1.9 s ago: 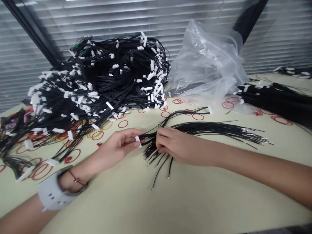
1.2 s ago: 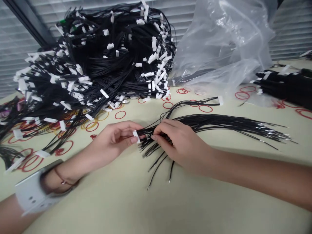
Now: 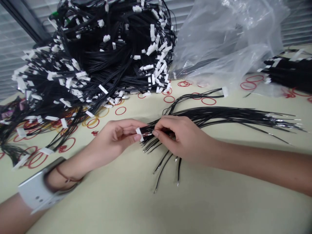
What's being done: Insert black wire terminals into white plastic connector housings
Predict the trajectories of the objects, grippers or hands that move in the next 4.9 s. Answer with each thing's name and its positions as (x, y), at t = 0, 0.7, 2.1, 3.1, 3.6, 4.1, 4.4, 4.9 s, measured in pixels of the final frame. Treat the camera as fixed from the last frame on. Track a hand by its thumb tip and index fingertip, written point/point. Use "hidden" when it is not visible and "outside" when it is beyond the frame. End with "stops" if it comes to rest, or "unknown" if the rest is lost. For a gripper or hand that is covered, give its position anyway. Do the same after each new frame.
white connector housing with black wires: (140, 134) (141, 135) (143, 136) (144, 137) (144, 137) (144, 140) (147, 143) (144, 137)
left hand: (144, 135)/(151, 128) (145, 136)/(151, 129) (149, 138)/(153, 129) (148, 140)/(154, 130) (149, 139)/(155, 130) (149, 142)/(159, 131) (151, 146)/(160, 141) (148, 140)/(155, 135)
right hand: (157, 132)/(159, 138) (157, 135)/(158, 139) (154, 135)/(156, 139) (156, 137)/(158, 142) (154, 138)/(156, 143) (156, 143)/(154, 133) (156, 143)/(153, 144) (158, 138)/(154, 140)

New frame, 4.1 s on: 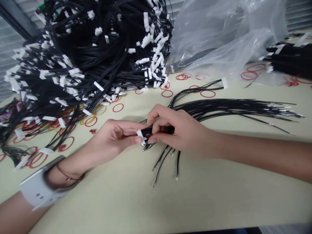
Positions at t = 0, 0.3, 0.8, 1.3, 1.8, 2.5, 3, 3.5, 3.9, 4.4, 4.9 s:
white connector housing with black wires: (141, 136) (144, 139) (140, 134) (141, 136) (140, 133) (139, 130) (140, 130) (140, 131) (142, 132) (140, 131) (130, 120)
left hand: (146, 138)/(156, 126) (149, 142)/(157, 137) (145, 136)/(152, 131) (146, 138)/(153, 132) (144, 135)/(151, 126) (144, 131)/(150, 123) (144, 133)/(149, 122) (144, 132)/(149, 121) (147, 135)/(153, 123) (136, 131)/(149, 124) (137, 123)/(137, 123)
right hand: (153, 138)/(151, 128) (153, 139)/(150, 139) (154, 133)/(150, 135) (151, 133)/(148, 134) (163, 121)/(159, 128) (158, 129)/(145, 122) (160, 127)/(153, 115) (159, 129)/(151, 118) (156, 133)/(148, 127) (163, 128)/(156, 126) (179, 143)/(176, 152)

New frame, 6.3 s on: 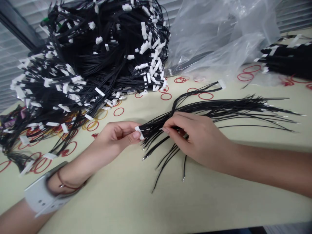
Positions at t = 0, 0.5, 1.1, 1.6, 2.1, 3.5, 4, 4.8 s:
white connector housing with black wires: (139, 133) (143, 137) (146, 145) (141, 135) (142, 137) (142, 138) (142, 138) (143, 141)
left hand: (144, 135)/(147, 136) (146, 139)/(151, 137) (148, 145)/(155, 141) (146, 136)/(149, 137) (147, 139)/(149, 138) (145, 140)/(150, 138) (145, 139)/(149, 139) (146, 142)/(150, 138)
right hand: (168, 128)/(167, 132) (167, 131)/(165, 134) (164, 137)/(165, 141) (168, 134)/(165, 138) (168, 132)/(167, 136) (170, 136)/(165, 140) (171, 136)/(165, 139) (168, 133)/(164, 138)

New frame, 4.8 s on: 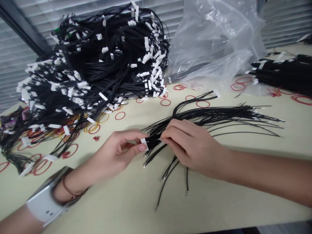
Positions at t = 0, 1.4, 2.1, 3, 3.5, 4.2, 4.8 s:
white connector housing with black wires: (144, 144) (146, 141) (149, 143) (150, 146) (144, 135) (143, 136) (144, 137)
left hand: (147, 145)/(151, 141) (150, 143)/(152, 147) (152, 145)/(157, 143) (153, 148)/(159, 149) (147, 137)/(152, 128) (146, 137)/(152, 131) (148, 139)/(153, 133)
right hand: (168, 137)/(165, 142) (168, 139)/(168, 136) (168, 139)/(164, 142) (165, 147)/(159, 148) (167, 172)/(169, 167) (169, 133)/(170, 136) (169, 134)/(171, 138)

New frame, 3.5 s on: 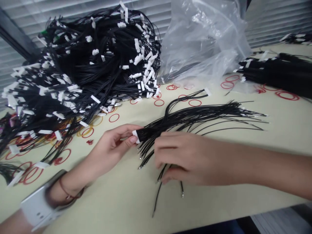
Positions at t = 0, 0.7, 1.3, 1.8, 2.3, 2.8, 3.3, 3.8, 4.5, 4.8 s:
white connector housing with black wires: (136, 136) (136, 138) (137, 139) (138, 140) (138, 140) (136, 140) (136, 139) (136, 139) (140, 144) (138, 138)
black wire with metal terminals: hidden (220, 136) (221, 137) (223, 137) (224, 139) (224, 141) (222, 139) (219, 140) (219, 139) (216, 136)
left hand: (139, 138)/(144, 130) (139, 139)/(144, 133) (140, 141)/(145, 134) (141, 142)/(145, 134) (141, 141)/(145, 135) (140, 141)/(143, 135) (140, 140)/(144, 134) (140, 140)/(144, 134) (143, 145)/(146, 137) (142, 139)/(145, 133)
right hand: (159, 172)/(161, 167) (160, 133)/(162, 136) (160, 134)/(163, 138) (164, 133)/(166, 137) (164, 133)/(166, 138) (162, 136)/(165, 141) (162, 140)/(165, 145) (159, 147)/(161, 151) (156, 139)/(158, 142) (157, 136)/(155, 141)

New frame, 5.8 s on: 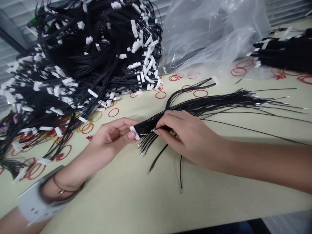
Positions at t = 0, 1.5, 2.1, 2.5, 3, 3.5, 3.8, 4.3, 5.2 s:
white connector housing with black wires: (135, 133) (140, 139) (143, 143) (140, 137) (138, 134) (139, 137) (139, 137) (142, 141) (138, 135)
left hand: (141, 133)/(144, 128) (142, 142)/(147, 132) (146, 146)/(150, 135) (144, 139)/(149, 129) (143, 135)/(148, 128) (144, 138)/(149, 132) (144, 137)/(149, 133) (146, 142)/(151, 134) (142, 135)/(150, 128)
right hand: (159, 129)/(159, 132) (157, 135)/(158, 138) (157, 138)/(157, 140) (162, 129)/(159, 134) (164, 134)/(150, 132) (163, 135)/(154, 130) (162, 132)/(153, 128) (163, 139)/(155, 138) (167, 133)/(148, 125)

